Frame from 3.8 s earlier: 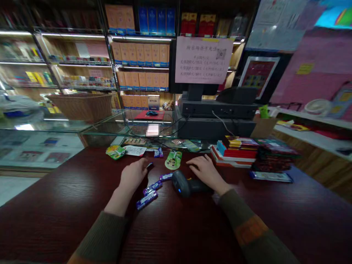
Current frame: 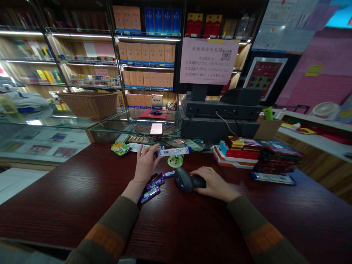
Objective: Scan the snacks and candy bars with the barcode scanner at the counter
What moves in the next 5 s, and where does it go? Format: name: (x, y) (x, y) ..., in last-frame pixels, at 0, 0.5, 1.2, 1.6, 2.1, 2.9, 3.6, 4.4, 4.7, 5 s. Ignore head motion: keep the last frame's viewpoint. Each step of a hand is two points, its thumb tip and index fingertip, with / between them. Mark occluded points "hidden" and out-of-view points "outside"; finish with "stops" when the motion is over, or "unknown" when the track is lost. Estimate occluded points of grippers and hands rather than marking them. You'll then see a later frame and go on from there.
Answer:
long blue and white candy bar: (173, 152) (176, 154) (176, 153) (175, 152) (178, 153) (184, 156) (226, 164) (279, 176) stops
left hand: (161, 156)/(160, 145) (163, 156)/(163, 147) (162, 156)/(162, 147) (162, 156)/(161, 147) (163, 156)/(162, 148) (168, 160)/(170, 152) (202, 164)/(206, 158) (253, 177)/(258, 171) (257, 177)/(260, 170) (257, 176)/(260, 167)
right hand: (197, 188)/(190, 177) (192, 184)/(189, 170) (193, 186)/(189, 171) (192, 193)/(187, 177) (199, 162)/(197, 156) (200, 155)/(202, 152) unknown

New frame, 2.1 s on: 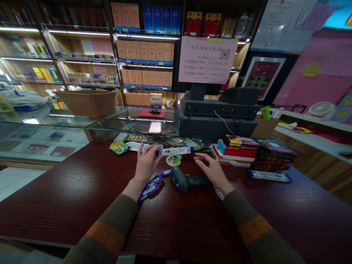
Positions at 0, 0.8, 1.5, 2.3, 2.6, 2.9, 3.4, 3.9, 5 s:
long blue and white candy bar: (176, 151) (182, 154) (221, 161) (272, 174) (275, 173) (273, 172) (270, 172) stops
left hand: (161, 155)/(161, 146) (167, 158)/(169, 150) (200, 162)/(204, 157) (250, 175)/(254, 169) (254, 174)/(256, 168) (254, 174)/(256, 165) (252, 174)/(254, 164) (253, 176)/(258, 162) (235, 170)/(240, 156)

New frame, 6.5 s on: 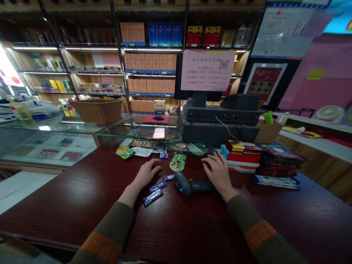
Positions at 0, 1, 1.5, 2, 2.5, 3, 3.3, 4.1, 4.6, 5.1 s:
green panda snack pouch: (178, 162) (177, 162) (175, 163) (179, 158) (181, 159) (181, 155) (182, 155) (181, 161) (175, 156) (172, 156)
left hand: (160, 167)/(161, 161) (175, 170)/(175, 166) (175, 171)/(176, 159) (175, 169)/(177, 153) (177, 167)/(178, 149) (168, 152)/(167, 143) (174, 164)/(169, 142) (172, 165)/(177, 150) (166, 163)/(168, 148) (163, 163)/(166, 148)
right hand: (205, 163)/(202, 162) (202, 164)/(198, 164) (200, 163)/(197, 164) (202, 162)/(197, 153) (196, 157)/(192, 154) (195, 156)/(192, 155) (196, 154)/(192, 154) (192, 156)/(190, 156) (198, 164)/(195, 155) (197, 195)/(191, 173)

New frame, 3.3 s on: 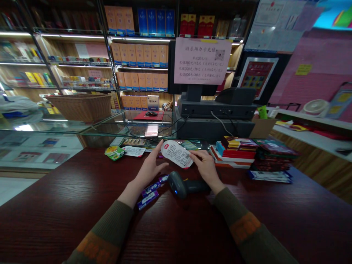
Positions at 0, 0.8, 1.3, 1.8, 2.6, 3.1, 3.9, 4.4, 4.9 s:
black barcode scanner: (186, 186) (186, 186) (186, 186) (187, 187) (188, 176) (188, 174) (185, 185) (185, 187) (188, 187)
green panda snack pouch: (177, 154) (176, 161) (169, 155) (165, 156) stops
left hand: (168, 164)/(162, 141) (166, 165)/(171, 149) (160, 163)/(161, 147) (157, 163)/(159, 148) stops
right hand: (191, 153)/(187, 153) (187, 155)/(184, 155) (193, 164)/(190, 154) (193, 197)/(186, 174) (194, 181)/(189, 167) (192, 181)/(189, 169) (191, 194)/(185, 175) (191, 197)/(186, 176) (193, 163)/(191, 157)

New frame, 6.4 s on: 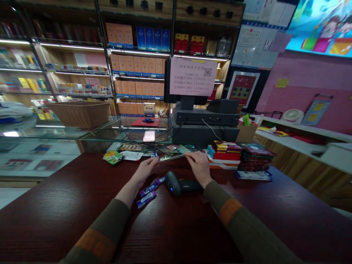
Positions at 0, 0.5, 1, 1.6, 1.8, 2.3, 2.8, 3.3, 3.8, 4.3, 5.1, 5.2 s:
green panda snack pouch: (172, 158) (176, 155) (187, 156) (221, 167) (228, 172) (237, 185) (239, 190) (238, 187) (229, 184) (228, 182) stops
left hand: (160, 159)/(160, 159) (164, 161)/(161, 155) (177, 161)/(174, 153) (210, 175)/(209, 162) (218, 178)/(217, 165) (224, 184)/(224, 172) (223, 179)/(228, 169) (247, 206)/(243, 195) (227, 192)/(228, 183) (228, 190)/(228, 183) (212, 180)/(214, 173) (206, 178)/(208, 171)
right hand: (187, 155)/(184, 155) (193, 159)/(189, 155) (205, 161)/(204, 151) (247, 171)/(240, 164) (255, 176)/(248, 169) (262, 196)/(256, 187) (260, 211)/(250, 199) (254, 205)/(247, 194) (244, 200)/(236, 187) (244, 196)/(236, 182) (233, 188)/(227, 176) (227, 186)/(222, 175)

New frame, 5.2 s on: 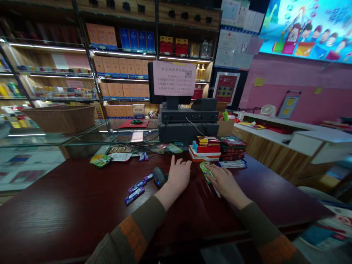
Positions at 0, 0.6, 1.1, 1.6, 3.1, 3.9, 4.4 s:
green and yellow snack pouch: (101, 159) (101, 159) (101, 159) (101, 159) (140, 155) (156, 154) (159, 155)
left hand: (188, 170)/(191, 163) (151, 162)/(153, 156) (132, 165)/(134, 163) (116, 166)/(114, 163) (134, 154)/(138, 153) (146, 157)/(140, 149) (151, 164)/(145, 147)
right hand: (208, 175)/(204, 166) (182, 164)/(180, 158) (171, 160)/(169, 156) (172, 160)/(171, 158) (172, 160)/(170, 157) (167, 158)/(168, 154) (169, 154)/(170, 153)

